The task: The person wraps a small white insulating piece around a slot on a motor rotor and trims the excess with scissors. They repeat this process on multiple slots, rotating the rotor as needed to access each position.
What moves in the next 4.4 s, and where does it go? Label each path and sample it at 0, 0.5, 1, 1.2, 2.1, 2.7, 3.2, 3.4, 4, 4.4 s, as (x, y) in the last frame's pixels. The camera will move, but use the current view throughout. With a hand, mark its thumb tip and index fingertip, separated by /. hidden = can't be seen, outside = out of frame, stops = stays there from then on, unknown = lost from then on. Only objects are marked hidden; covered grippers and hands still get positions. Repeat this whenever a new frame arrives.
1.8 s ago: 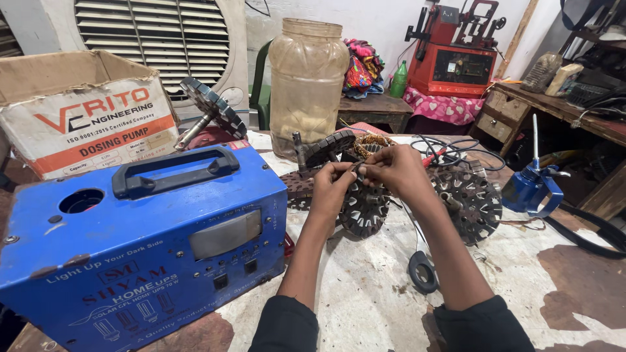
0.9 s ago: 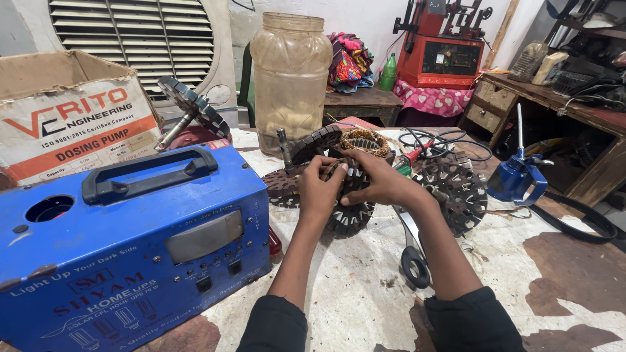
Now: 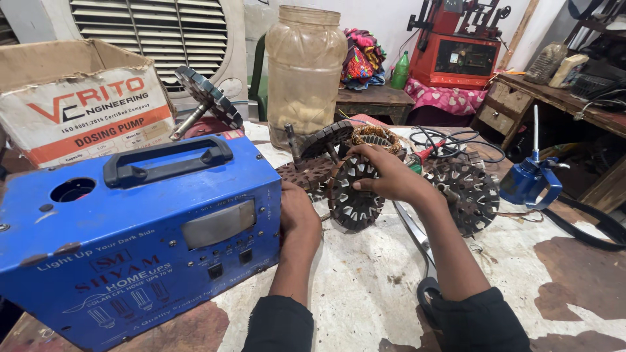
small white insulating piece: hidden hidden hidden hidden (352, 139) (364, 166) (363, 163) (354, 167) (356, 169) (361, 164)
left hand: (288, 197)/(270, 181) (281, 188)/(264, 170) (289, 193)/(268, 171) (293, 193)/(293, 188) (345, 143)/(339, 136) (362, 160)/(366, 154) (347, 166)/(344, 159) (348, 168)/(345, 161) (351, 170)/(344, 162) (353, 171)/(347, 161)
right hand: (354, 189)/(349, 153) (351, 189)/(348, 153) (351, 188)/(348, 152) (349, 188)/(346, 152) (356, 144)/(355, 132) (375, 166)/(369, 162) (371, 167)/(368, 162) (368, 170)/(364, 163) (358, 173)/(363, 165) (361, 172)/(366, 161)

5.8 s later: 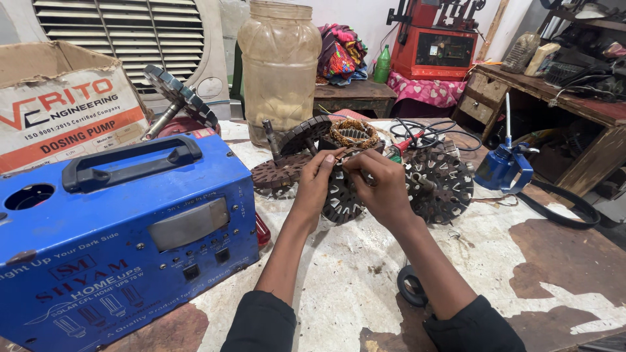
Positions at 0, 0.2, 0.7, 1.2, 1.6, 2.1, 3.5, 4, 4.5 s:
left hand: (332, 154)/(347, 151) (332, 154)/(346, 149) (337, 156)/(349, 148) (335, 155)/(345, 147) (350, 163)/(354, 147) (346, 160)/(352, 149) (335, 154)/(352, 150) (337, 155)/(354, 149) (349, 157)/(356, 151)
right hand: (351, 171)/(349, 165) (350, 170)/(348, 164) (350, 162)/(351, 164) (348, 166)/(351, 161) (357, 167)/(356, 159) (350, 168)/(349, 154) (351, 162)/(352, 164) (347, 163)/(347, 161) (351, 165)/(354, 154)

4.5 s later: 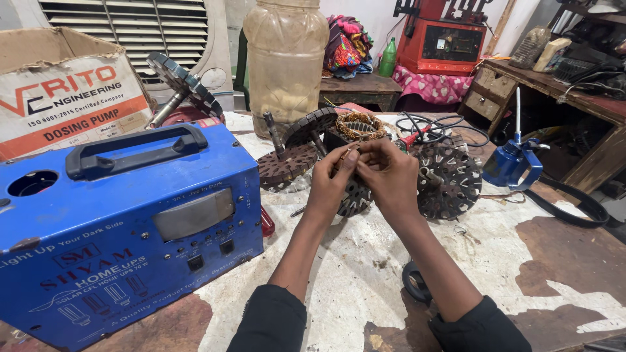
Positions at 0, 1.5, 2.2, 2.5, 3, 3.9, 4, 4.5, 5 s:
slotted dark motor rotor with white inserts: (354, 182) (361, 183) (369, 179) (372, 181) (358, 175) (373, 174) stops
small white insulating piece: (353, 154) (354, 158) (367, 162) (364, 159) hidden hidden hidden hidden hidden
left hand: (354, 151)/(361, 145) (368, 161)/(372, 159) (379, 167)/(375, 145) (374, 163)/(366, 143) (335, 151)/(332, 145) (303, 165)/(285, 142) (325, 180)/(325, 153) (333, 186)/(321, 159) (333, 186)/(316, 157)
right hand: (356, 159)/(359, 147) (366, 153)/(367, 153) (375, 163)/(374, 147) (402, 143)/(376, 149) (373, 160)/(377, 145) (391, 164)/(403, 144) stops

